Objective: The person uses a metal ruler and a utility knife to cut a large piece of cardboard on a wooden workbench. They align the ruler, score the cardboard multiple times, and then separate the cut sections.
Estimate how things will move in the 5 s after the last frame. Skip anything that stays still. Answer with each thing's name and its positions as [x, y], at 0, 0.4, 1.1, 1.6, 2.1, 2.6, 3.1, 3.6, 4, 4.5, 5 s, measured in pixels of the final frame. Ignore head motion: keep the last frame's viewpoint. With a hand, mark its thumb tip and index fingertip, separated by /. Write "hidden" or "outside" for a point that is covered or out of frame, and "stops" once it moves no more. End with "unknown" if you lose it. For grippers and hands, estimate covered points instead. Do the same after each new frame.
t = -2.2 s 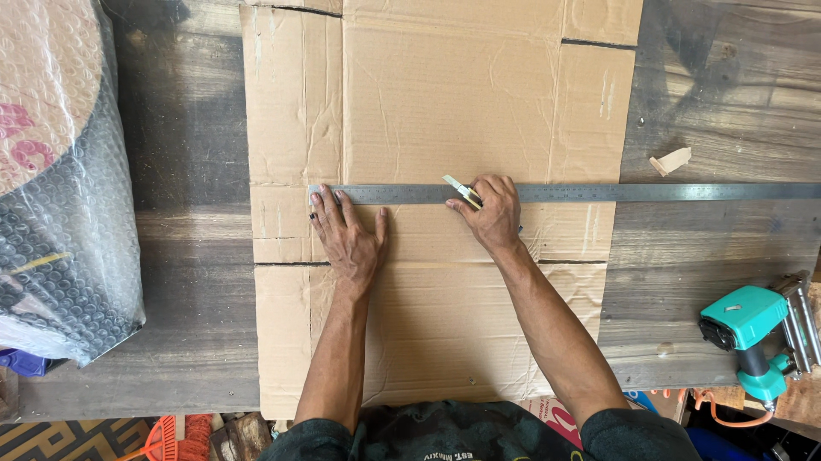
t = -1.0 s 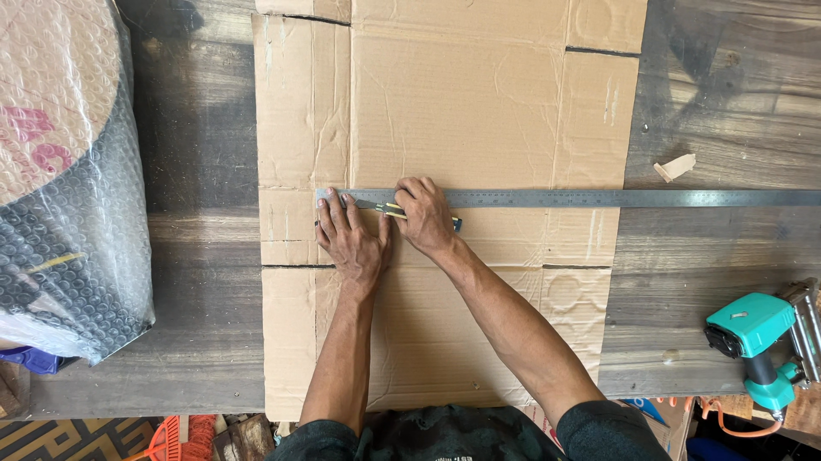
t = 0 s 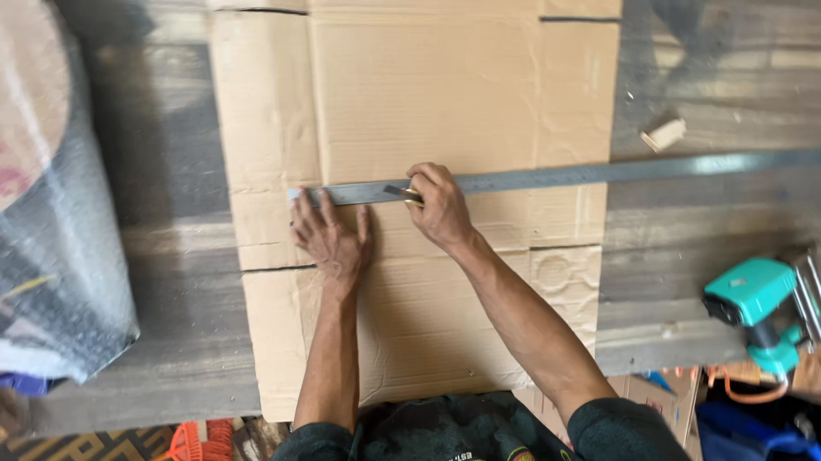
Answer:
long steel ruler: [573, 175] [591, 175] [592, 179] [592, 179] [593, 178] [591, 178] stops
yellow and black utility knife: [418, 197] [575, 183] [602, 193] [600, 198] [600, 195] [602, 190] [601, 190] [603, 192] [601, 192] [597, 203] [592, 207]
left hand: [365, 207]/[323, 189] [439, 213]/[419, 185] [514, 193]/[511, 182] stops
right hand: [405, 193]/[415, 194] [557, 184]/[568, 162] [584, 188]/[592, 171] [584, 192]/[591, 177] [581, 189]/[591, 172] [582, 186]/[590, 171] [581, 185]/[589, 172] [582, 186]/[589, 173] [580, 187]/[588, 173] [582, 190]/[589, 178] [581, 197]/[587, 179]

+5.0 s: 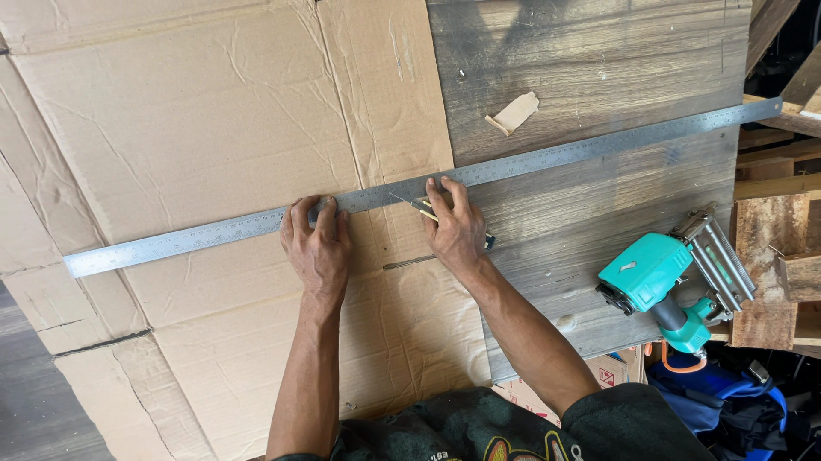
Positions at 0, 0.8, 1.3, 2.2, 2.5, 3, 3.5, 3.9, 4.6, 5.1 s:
long steel ruler: [425, 187] [424, 187] [422, 187] [352, 221] [327, 225] [316, 222] [301, 226] [306, 224] [312, 221] [328, 217]
yellow and black utility knife: [436, 214] [437, 214] [437, 215] [194, 253] [186, 257] [137, 246] [130, 242] [137, 240] [127, 243] [141, 239]
left hand: [344, 210]/[333, 203] [344, 211]/[334, 204] [344, 212]/[336, 201] [180, 277]/[126, 263] [178, 279]/[132, 261] [177, 276]/[135, 259] [174, 276]/[135, 262] [169, 277]/[129, 264] [166, 277]/[133, 265] [177, 275]/[133, 262]
right hand: [423, 204]/[426, 183] [424, 206]/[427, 183] [424, 207]/[427, 182] [182, 259]/[165, 236] [171, 261]/[161, 239] [115, 254]/[110, 232] [118, 253]/[100, 246] [118, 255]/[100, 245] [110, 257]/[88, 250] [131, 253]/[105, 248]

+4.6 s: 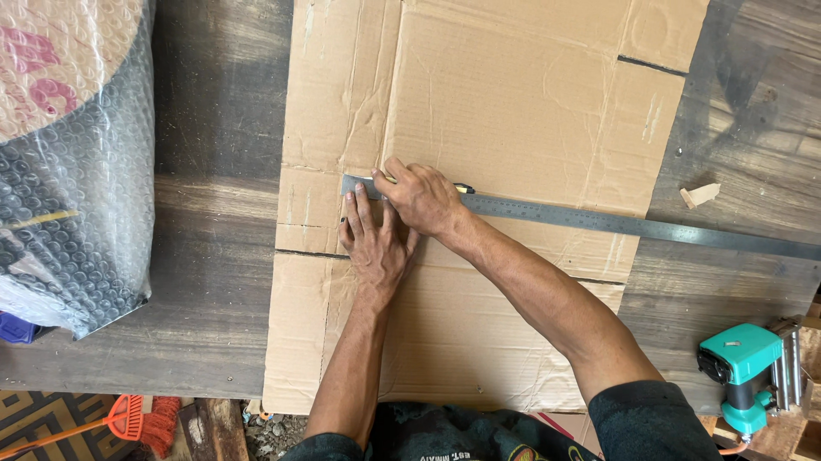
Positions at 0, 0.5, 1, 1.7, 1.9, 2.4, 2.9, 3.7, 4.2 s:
long steel ruler: [607, 223] [610, 224] [613, 226] [624, 229] [624, 228] [621, 226] [632, 233] stops
yellow and black utility knife: [410, 182] [423, 184] [446, 189] [492, 198] [504, 201] [506, 198] [510, 200] [539, 204] [555, 204]
left hand: [414, 222]/[389, 201] [416, 223]/[387, 199] [416, 216]/[386, 198] [439, 208]/[389, 196] [446, 205]/[391, 200] [441, 201]/[437, 211] [476, 240]/[462, 204] [532, 261]/[478, 206] [546, 280]/[491, 212]
right hand: [389, 188]/[374, 175] [407, 191]/[389, 179] [434, 199]/[415, 186] [481, 204]/[466, 194] [490, 206]/[477, 196] [489, 207]/[478, 197] [494, 207]/[480, 195] [526, 207]/[513, 203] [540, 209]/[530, 207]

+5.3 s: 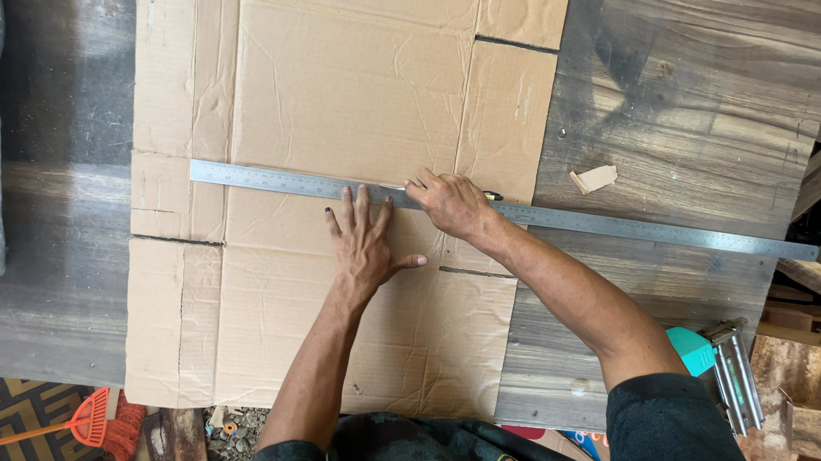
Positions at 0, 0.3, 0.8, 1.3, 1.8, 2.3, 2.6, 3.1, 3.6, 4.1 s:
long steel ruler: [500, 213] [498, 211] [498, 212] [499, 211] [498, 212] [498, 211] [498, 209] [499, 210] [509, 237] [511, 249]
yellow and black utility knife: [444, 191] [453, 193] [470, 198] [480, 198] [497, 200] [519, 204] [530, 205] [545, 207] [513, 243] [507, 258]
left hand: [429, 264]/[389, 201] [445, 276]/[401, 200] [457, 268]/[413, 206] [459, 280]/[429, 206] [458, 262]/[428, 204] [458, 264]/[429, 204] [456, 264]/[431, 204] [458, 265]/[430, 204] [453, 269]/[438, 236] [447, 298]/[427, 260]
right hand: [428, 195]/[416, 193] [441, 196]/[425, 193] [455, 202]/[441, 198] [464, 202]/[453, 199] [481, 200]/[470, 203] [501, 203]/[493, 206] [508, 204]/[501, 207] [520, 203]/[511, 206] [484, 253]/[496, 221] [481, 262]/[492, 238]

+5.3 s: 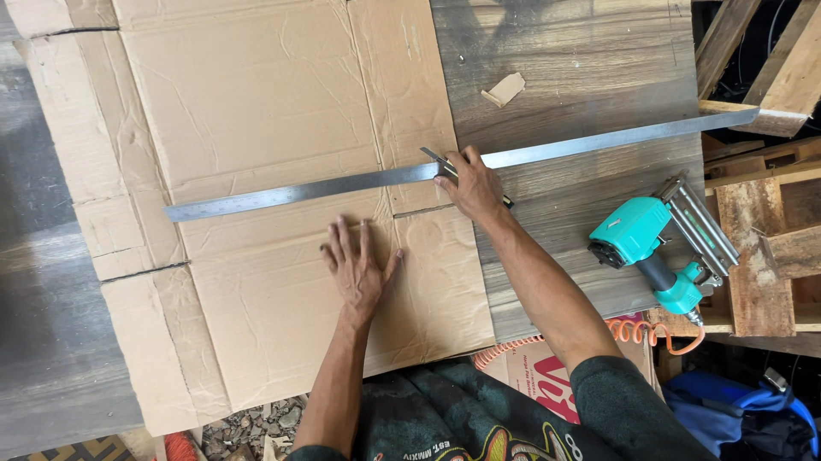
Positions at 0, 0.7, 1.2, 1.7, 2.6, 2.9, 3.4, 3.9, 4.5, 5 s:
long steel ruler: [459, 164] [423, 217] [397, 242] [439, 222] [606, 116] stops
yellow and black utility knife: [463, 175] [447, 213] [438, 221] [462, 209] [493, 181] [479, 192] [476, 165] [478, 145] [484, 231] [481, 176]
large flattened cardboard box: [254, 141] [243, 153] [240, 157] [247, 157] [304, 168] [291, 190] [300, 202] [307, 214] [312, 222] [307, 285]
left hand: [403, 251]/[364, 221] [323, 288]/[283, 261] [290, 302]/[244, 280] [395, 298]/[365, 259] [470, 227]/[414, 206] [463, 234]/[402, 217] [507, 259]/[452, 235] [487, 271]/[465, 234] [484, 277]/[470, 248] [472, 229]/[467, 193]
right hand: [440, 181]/[445, 158] [426, 217]/[440, 200] [406, 226]/[425, 199] [428, 212]/[448, 197] [484, 188]/[490, 167] [449, 184]/[458, 173] [452, 162]/[453, 164] [453, 145]/[455, 149] [446, 245]/[454, 241] [459, 176]/[460, 183]

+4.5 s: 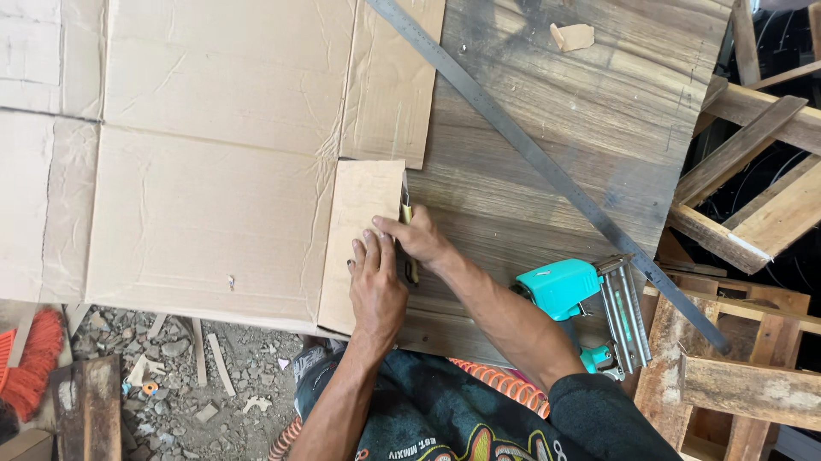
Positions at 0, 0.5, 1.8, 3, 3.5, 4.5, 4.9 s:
long steel ruler: [517, 138] [517, 138] [517, 138] [588, 130] [622, 117] [286, 152] [212, 180]
yellow and black utility knife: [408, 223] [418, 158] [440, 163] [552, 140] [549, 157] [338, 164] [306, 183]
large flattened cardboard box: [218, 122] [173, 180] [210, 162] [268, 88] stops
left hand: [386, 268]/[385, 232] [385, 208]/[395, 168] [380, 215]/[391, 188] [479, 208]/[475, 171] [506, 166]/[518, 124] [347, 227]/[294, 199] [330, 225]/[273, 217]
right hand: [362, 218]/[375, 220] [394, 146]/[396, 157] [415, 138]/[423, 146] [537, 145]/[554, 135] [536, 146]/[538, 152] [297, 199]/[316, 172] [275, 216]/[291, 190]

